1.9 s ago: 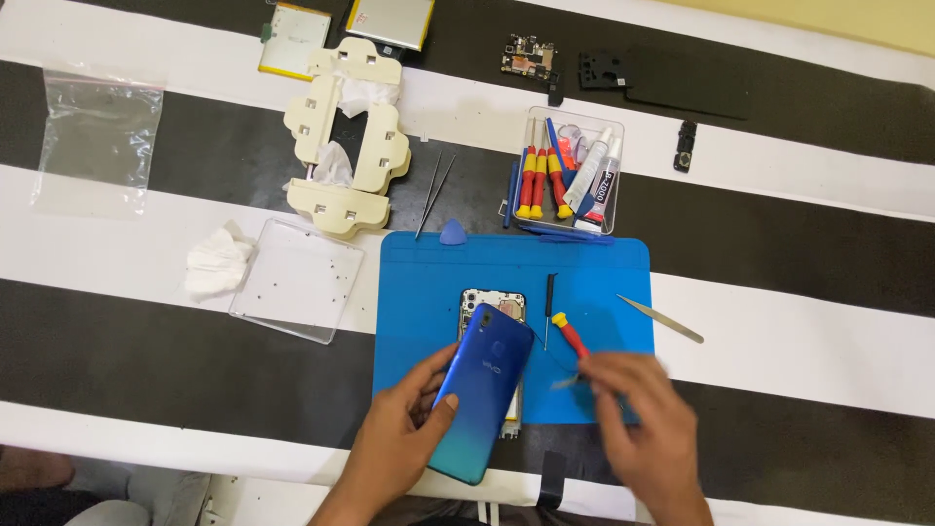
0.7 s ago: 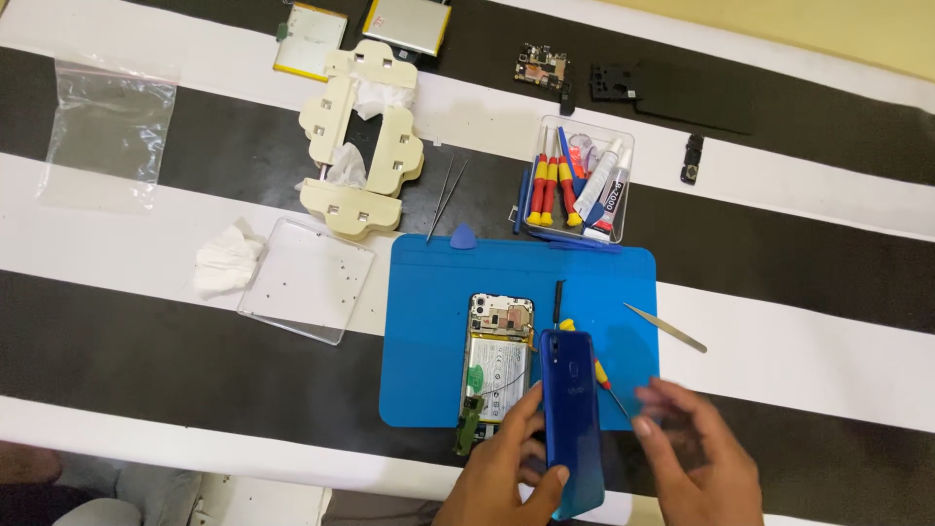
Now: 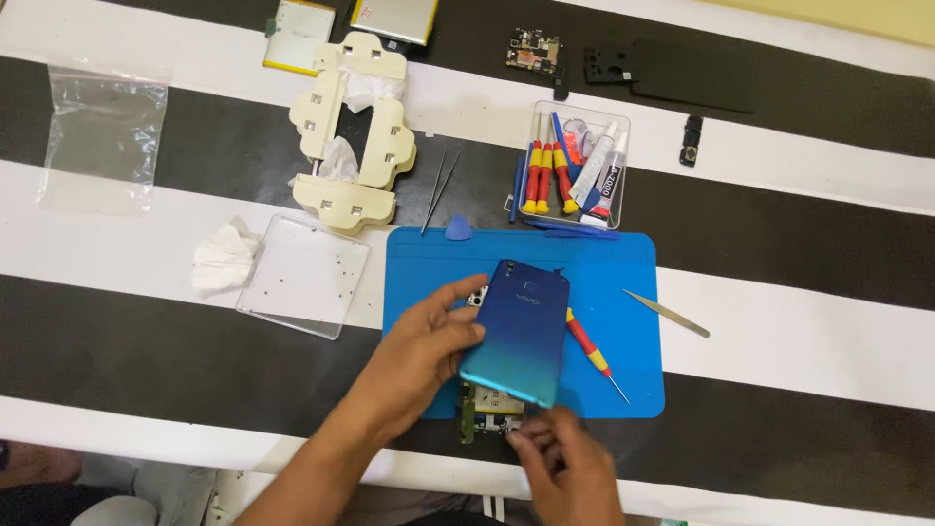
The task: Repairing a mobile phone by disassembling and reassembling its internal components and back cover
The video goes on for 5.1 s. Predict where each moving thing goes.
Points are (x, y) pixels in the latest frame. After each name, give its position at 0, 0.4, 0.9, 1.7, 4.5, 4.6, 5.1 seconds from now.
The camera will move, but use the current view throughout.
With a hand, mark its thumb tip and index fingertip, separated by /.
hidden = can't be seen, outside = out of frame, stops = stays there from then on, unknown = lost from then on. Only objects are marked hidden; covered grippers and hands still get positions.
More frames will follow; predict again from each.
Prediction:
blue phone back cover: (517, 333) (514, 309) (504, 306) (589, 330) (590, 413) (584, 392) (584, 392)
small green circuit board with cable: (467, 413) (463, 413) (468, 408) (478, 410) hidden (508, 445) (519, 437)
left hand: (482, 329)/(490, 276) (484, 296)/(510, 275) (471, 293)/(500, 274) (560, 309)/(580, 295) (564, 430)/(574, 380) (511, 362)/(528, 345) (502, 318)/(530, 315)
right hand: (514, 438)/(526, 400) (457, 455)/(455, 396) (471, 457)/(460, 425) (479, 448)/(468, 425) (516, 499)/(525, 447) (518, 472)/(510, 460) (540, 470)/(528, 454)

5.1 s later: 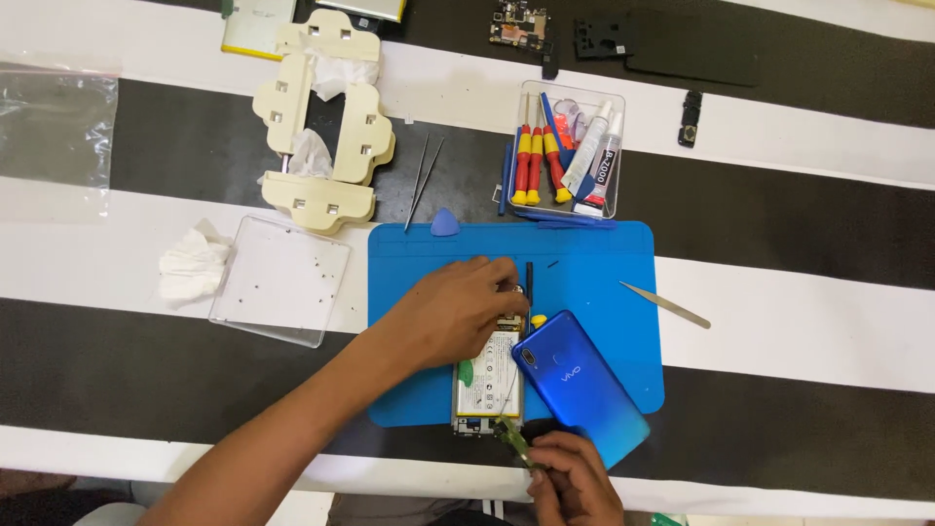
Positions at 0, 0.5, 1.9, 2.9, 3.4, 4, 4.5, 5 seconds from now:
blue phone back cover: (580, 389) (580, 389) (580, 389) (580, 383) (599, 381) (567, 405) (527, 422) (523, 412)
small green circuit board with cable: (517, 443) (527, 438) (497, 449) (528, 436) stops
left hand: (495, 316)/(525, 312) (497, 321)/(524, 315) (461, 344)/(487, 319) (488, 401)/(498, 377) (496, 411)/(505, 390) (519, 411)/(520, 390) (505, 406)/(514, 377) (502, 404)/(504, 371)
right hand: (539, 470)/(527, 455) (549, 474)/(540, 461) (508, 488)/(519, 464) (559, 440)/(606, 382) (589, 430)/(636, 369) (560, 457)/(597, 388) (514, 499)/(558, 416) (564, 442)/(574, 400)

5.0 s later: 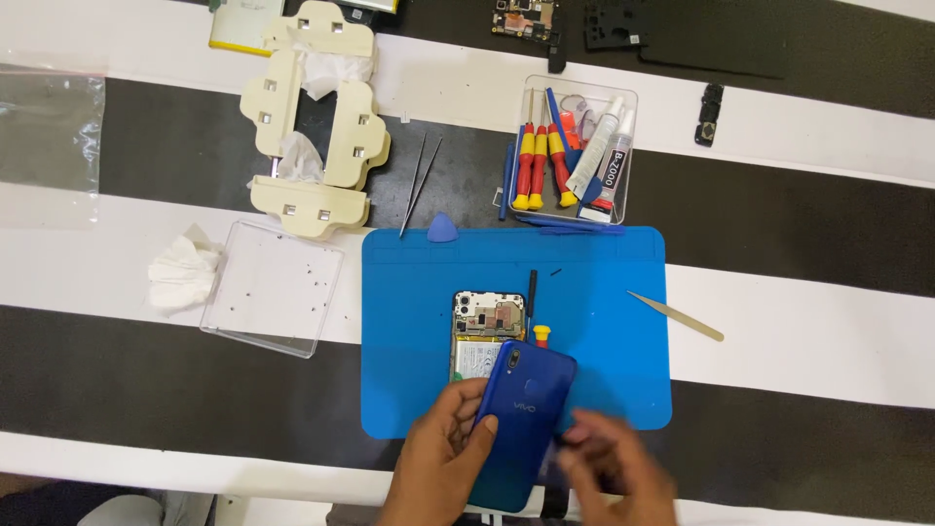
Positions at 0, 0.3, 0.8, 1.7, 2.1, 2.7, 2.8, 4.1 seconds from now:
blue phone back cover: (519, 425) (513, 424) (508, 413) (507, 417) (531, 434) (605, 392) (604, 394) (457, 417)
red and yellow screwdriver: (542, 338) (535, 335) (533, 385) stops
left hand: (496, 417)/(500, 382) (493, 425)/(492, 386) (491, 417)/(492, 379) (486, 427)/(478, 383) (517, 463)/(497, 409) (505, 435)/(513, 396) (510, 436)/(515, 388) (439, 384)/(434, 338)
right hand: (562, 454)/(573, 410) (544, 337)/(544, 326) (558, 341)/(552, 324) (572, 406)/(572, 383) (568, 427)/(582, 374) (638, 353)/(639, 324) (629, 350)/(625, 322) (521, 470)/(529, 447)

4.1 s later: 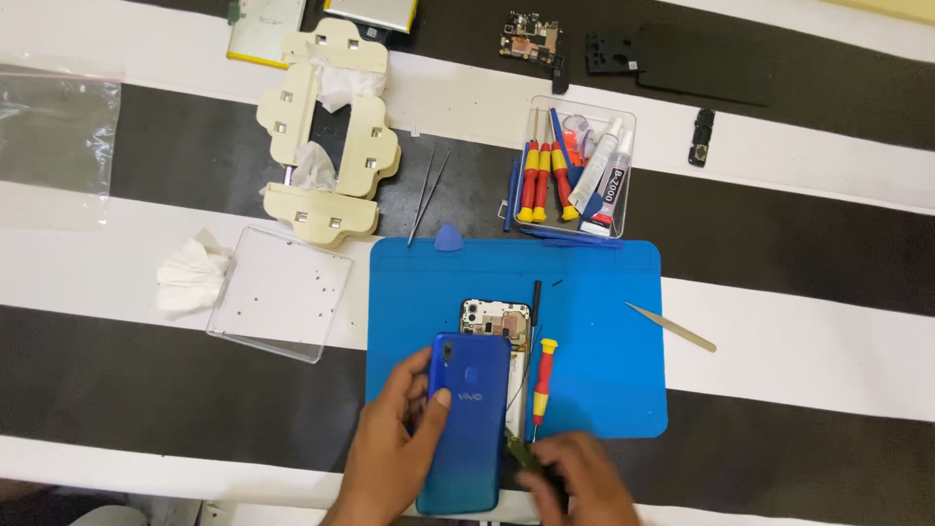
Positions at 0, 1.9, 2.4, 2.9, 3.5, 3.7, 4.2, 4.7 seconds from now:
blue phone back cover: (465, 422) hidden (462, 392) stops
small green circuit board with cable: (526, 457) hidden hidden hidden (666, 320) (654, 325) stops

